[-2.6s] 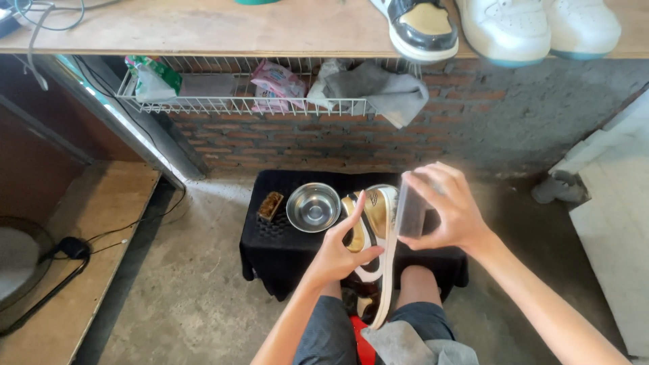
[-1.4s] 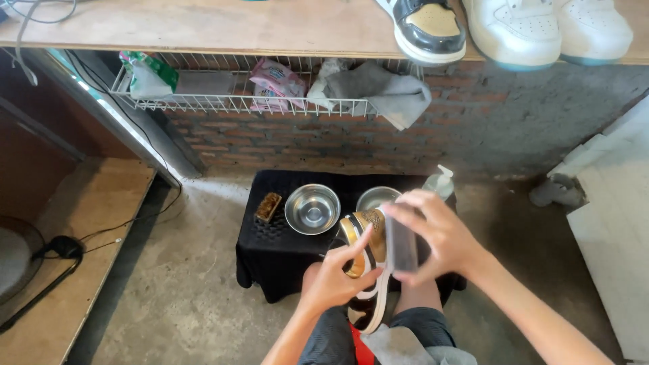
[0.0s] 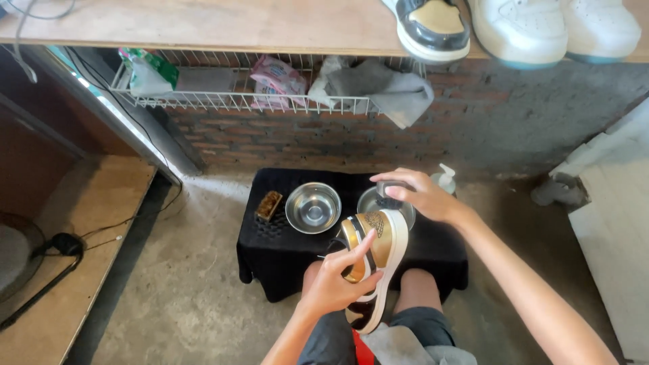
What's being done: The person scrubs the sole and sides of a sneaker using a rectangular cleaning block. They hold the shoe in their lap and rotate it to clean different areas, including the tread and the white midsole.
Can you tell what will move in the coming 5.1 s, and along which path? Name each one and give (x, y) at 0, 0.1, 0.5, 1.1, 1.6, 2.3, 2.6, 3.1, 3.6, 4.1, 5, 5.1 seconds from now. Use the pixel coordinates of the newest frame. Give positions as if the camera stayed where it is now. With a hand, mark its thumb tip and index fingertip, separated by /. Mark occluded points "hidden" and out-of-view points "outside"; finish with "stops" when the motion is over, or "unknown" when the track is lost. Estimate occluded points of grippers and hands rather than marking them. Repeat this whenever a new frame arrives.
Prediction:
gold, black and white sneaker: (373, 267) (370, 267) (364, 268) (366, 267) (363, 271) (362, 272) (358, 273) (360, 275) (358, 266) (364, 271) (369, 272) (373, 274)
grey rectangular cleaning brush: (392, 194) (393, 200) (396, 259) (397, 265) (397, 252) (393, 270) (385, 283) (398, 214) (385, 273) (398, 235) (403, 251) (412, 199)
left hand: (380, 274)/(374, 231) (376, 270)/(367, 226) (373, 262)/(358, 210) (377, 253)/(361, 198) (374, 258)/(362, 203) (373, 260)/(358, 207) (368, 257)/(351, 205) (368, 255)/(355, 201) (364, 242)/(349, 189) (372, 252)/(362, 198) (383, 256)/(376, 204) (385, 260)/(378, 207)
right hand: (386, 188)/(371, 181) (391, 209)/(370, 177) (383, 288)/(379, 231) (397, 289)/(379, 236) (398, 283)/(375, 232) (392, 296)/(369, 249) (392, 313)/(365, 270) (389, 256)/(391, 185) (387, 308)/(369, 259) (389, 264)/(383, 210) (406, 287)/(375, 233) (398, 242)/(395, 173)

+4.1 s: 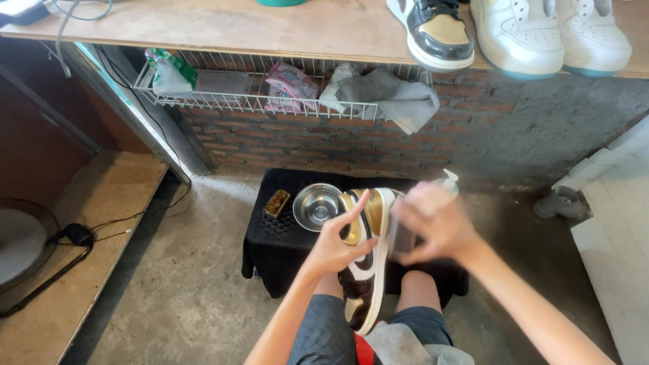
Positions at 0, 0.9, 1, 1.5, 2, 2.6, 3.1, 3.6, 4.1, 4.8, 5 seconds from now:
gold, black and white sneaker: (368, 260) (373, 261) (377, 264) (372, 259) (371, 257) (364, 245) (364, 245) (364, 247) (365, 247) (370, 248) (370, 250)
grey rectangular cleaning brush: (402, 229) (406, 244) (416, 195) (402, 232) (405, 215) (386, 270) (388, 256) (395, 227) (388, 262) (414, 203) (404, 225)
left hand: (376, 243)/(369, 191) (387, 248)/(382, 198) (389, 251)/(384, 201) (385, 245)/(381, 197) (380, 241)/(375, 193) (372, 229)/(365, 181) (373, 229)/(367, 180) (370, 224)/(361, 175) (373, 224)/(365, 174) (377, 225)/(370, 175) (381, 230)/(376, 179)
right hand: (392, 257)/(388, 205) (408, 279)/(380, 225) (402, 235)/(401, 169) (392, 269)/(380, 206) (392, 246)/(388, 189) (386, 305)/(368, 253) (388, 284)/(373, 233) (382, 261)/(393, 204) (384, 301)/(374, 241) (396, 227)/(417, 169) (387, 250)/(387, 197)

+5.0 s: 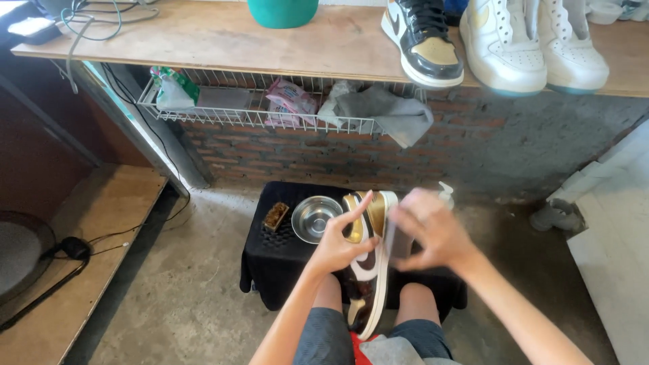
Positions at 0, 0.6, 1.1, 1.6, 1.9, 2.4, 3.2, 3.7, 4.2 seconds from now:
gold, black and white sneaker: (368, 262) (366, 255) (362, 239) (364, 242) (362, 234) (368, 241) (360, 239) (367, 247) (368, 261)
grey rectangular cleaning brush: (401, 236) (390, 264) (382, 275) (389, 250) (381, 296) (396, 253) (407, 235) (387, 266) (405, 216)
left hand: (378, 241)/(373, 191) (376, 233)/(370, 186) (370, 221)/(362, 176) (373, 221)/(363, 176) (371, 217)/(361, 172) (374, 218)/(361, 173) (366, 222)/(350, 175) (375, 234)/(364, 186) (379, 241)/(373, 191)
right hand: (384, 261)/(384, 209) (387, 292)/(369, 243) (386, 305)/(365, 256) (380, 284)/(381, 225) (392, 326)/(365, 276) (381, 286)/(393, 224) (385, 252)/(415, 203) (376, 297)/(381, 247) (392, 249)/(400, 189)

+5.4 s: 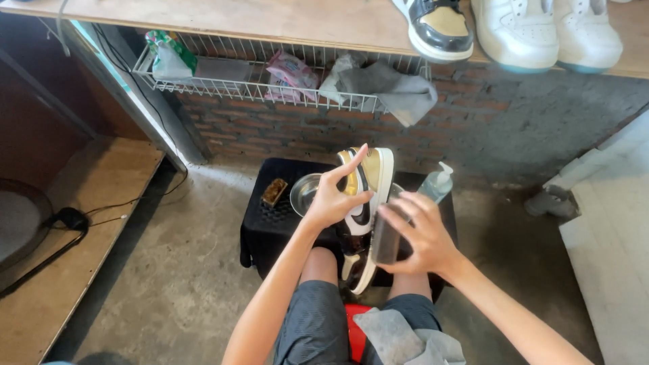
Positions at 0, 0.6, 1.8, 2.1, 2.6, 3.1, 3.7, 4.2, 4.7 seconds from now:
gold, black and white sneaker: (363, 218) (359, 205) (361, 207) (367, 212) (378, 245) (379, 248) (385, 246) (385, 245) (377, 239)
grey rectangular cleaning brush: (386, 235) (378, 293) (380, 287) (383, 286) (421, 203) (411, 223) (425, 182) (417, 181) (433, 192)
left hand: (370, 193)/(366, 145) (365, 181)/(355, 137) (360, 181)/(348, 137) (374, 191)/(361, 141) (392, 231)/(391, 180) (394, 236)/(396, 188) (395, 242)/(399, 198) (394, 246)/(402, 210) (386, 243)/(397, 209)
right hand: (375, 264)/(381, 211) (391, 321)/(359, 280) (386, 314)/(371, 268) (397, 318)/(365, 272) (402, 236)/(417, 176) (393, 249)/(395, 188) (412, 197)/(411, 159) (421, 173)/(394, 170) (424, 204)/(423, 170)

